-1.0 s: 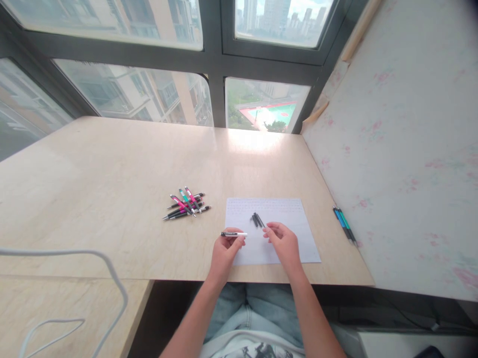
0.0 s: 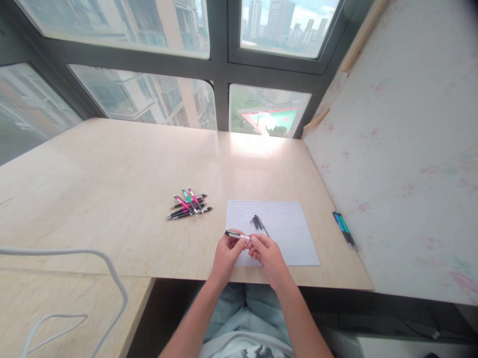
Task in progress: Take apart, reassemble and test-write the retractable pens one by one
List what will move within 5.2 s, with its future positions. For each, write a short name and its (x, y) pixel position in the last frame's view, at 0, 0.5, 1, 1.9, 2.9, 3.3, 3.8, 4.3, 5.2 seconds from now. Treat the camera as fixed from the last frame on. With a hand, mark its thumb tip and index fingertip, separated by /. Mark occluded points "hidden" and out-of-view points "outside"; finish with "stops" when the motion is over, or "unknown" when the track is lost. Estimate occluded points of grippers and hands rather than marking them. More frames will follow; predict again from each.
white retractable pen barrel: (237, 236) (265, 224) (272, 223) (272, 224) (270, 224) (258, 227) (239, 239) (231, 233) (231, 232)
left hand: (246, 239)/(244, 238) (248, 241)/(248, 237) (241, 242)/(244, 241) (252, 251)/(255, 259) (256, 257)/(256, 265) (250, 253)/(254, 252) (245, 244)/(245, 244) (237, 236)/(238, 235) (237, 236)/(239, 236)
right hand: (253, 237)/(248, 239) (273, 233)/(273, 232) (278, 236)/(278, 229) (267, 254)/(266, 263) (276, 232)/(277, 230) (267, 239)/(265, 239) (255, 251)/(251, 247) (270, 239)/(268, 237) (268, 226)/(263, 228)

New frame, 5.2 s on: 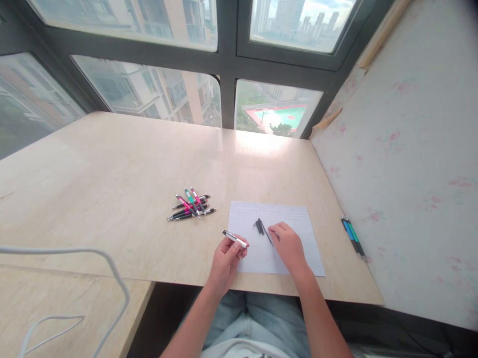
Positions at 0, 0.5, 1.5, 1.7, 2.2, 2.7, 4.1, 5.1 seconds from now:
white retractable pen barrel: (235, 239) (233, 235) (230, 236) (225, 236) (219, 234) (236, 239) (239, 243) (239, 245)
thin ink refill: (267, 233) (265, 230) (265, 230) (268, 235) (269, 234) (270, 233) (257, 247) (256, 249)
left hand: (240, 242)/(243, 242) (238, 240)/(241, 240) (234, 240)/(237, 239) (227, 239)/(228, 238) (220, 235)/(219, 233) (242, 244)/(244, 242) (246, 247)/(248, 244) (247, 250)/(250, 247)
right hand: (272, 231)/(267, 233) (260, 243)/(257, 244) (258, 245)/(255, 249) (277, 245)/(275, 246) (277, 245)/(276, 250) (276, 242)/(276, 242) (274, 252)/(269, 254) (265, 249)/(270, 262)

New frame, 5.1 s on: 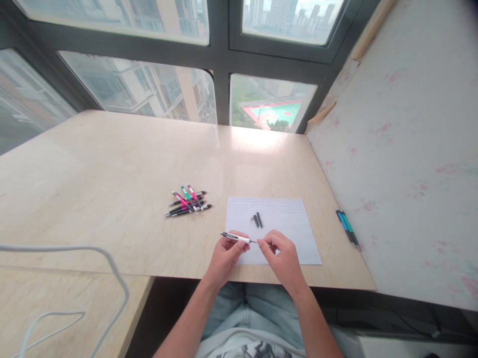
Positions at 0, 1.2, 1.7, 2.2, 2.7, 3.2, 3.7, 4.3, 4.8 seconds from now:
slim black pen inner tube: (260, 220) (260, 220) (259, 213) (272, 232) (272, 229) (258, 220) stops
left hand: (243, 243)/(246, 240) (236, 236)/(238, 234) stops
right hand: (261, 241)/(266, 253) (264, 227)/(256, 215) (266, 219)/(259, 216) (281, 234)/(277, 232) (281, 234)/(278, 232) (266, 224)/(263, 224) (270, 221)/(265, 224) (272, 237)/(270, 237) (264, 240)/(262, 239)

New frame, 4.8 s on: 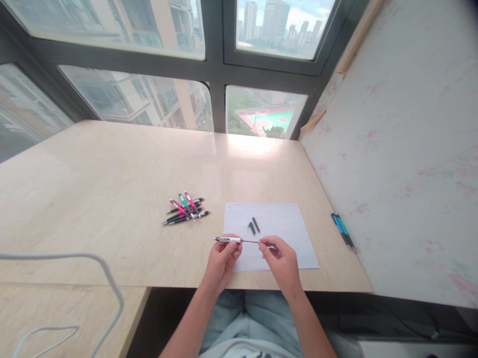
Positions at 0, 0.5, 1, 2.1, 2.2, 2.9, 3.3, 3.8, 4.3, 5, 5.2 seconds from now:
slim black pen inner tube: (256, 225) (256, 225) (256, 225) (256, 225) (256, 225) (267, 226) (273, 244) (255, 244) stops
right hand: (262, 245)/(260, 245) (271, 246)/(268, 246) (260, 247)/(256, 247) (257, 250)/(253, 241) (262, 241)/(257, 234) (273, 233)/(272, 232) (282, 248)/(278, 245) (264, 247)/(260, 244) (261, 247)/(258, 244) (260, 245)/(259, 257) (260, 245)/(257, 248)

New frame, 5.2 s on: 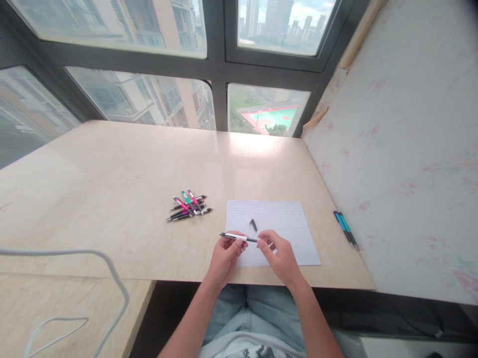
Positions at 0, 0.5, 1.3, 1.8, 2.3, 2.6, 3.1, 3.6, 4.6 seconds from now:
black rubber pen grip: (255, 226) (255, 226) (255, 226) (255, 226) (265, 224) (273, 238) (255, 241) (250, 237) (250, 236)
silver cone pen tip: (251, 222) (251, 222) (251, 222) (251, 222) (251, 222) (251, 222) (251, 222) (251, 222) (264, 238)
right hand: (261, 240)/(259, 243) (258, 242)/(257, 246) (258, 240)/(259, 250) (264, 231)/(262, 234) (268, 229)/(268, 229) (278, 241)/(277, 237) (259, 243)/(257, 242) (261, 225)/(255, 228) (265, 239)/(264, 237)

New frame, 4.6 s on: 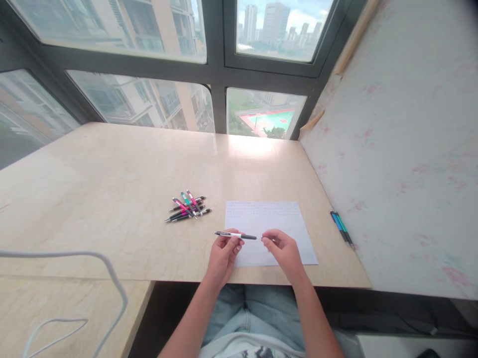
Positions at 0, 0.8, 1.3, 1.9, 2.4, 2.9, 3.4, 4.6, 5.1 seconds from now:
white retractable pen barrel: (229, 235) (231, 237) (231, 238) (231, 237) (232, 239) (234, 238) (238, 239) (264, 221) (264, 233)
black rubber pen grip: (249, 237) (250, 239) (251, 240) (250, 240) (251, 240) (253, 243) (254, 247) (248, 216) (249, 217)
silver cone pen tip: (263, 239) (260, 239) (261, 241) (260, 240) (260, 242) (262, 245) hidden (245, 217) (246, 213)
left hand: (237, 238)/(237, 234) (239, 240)/(238, 236) (241, 242)/(240, 237) (241, 242)/(240, 237) (241, 242)/(241, 238) (243, 242)/(243, 239) (247, 245)/(246, 242) (233, 238)/(237, 235) (261, 244)/(263, 227)
right hand: (264, 240)/(262, 238) (262, 242)/(259, 241) (266, 237)/(260, 247) (261, 242)/(260, 241) (261, 240)/(260, 250) (266, 236)/(264, 255) (254, 249)/(251, 250) (248, 212)/(248, 222) (249, 214)/(247, 221)

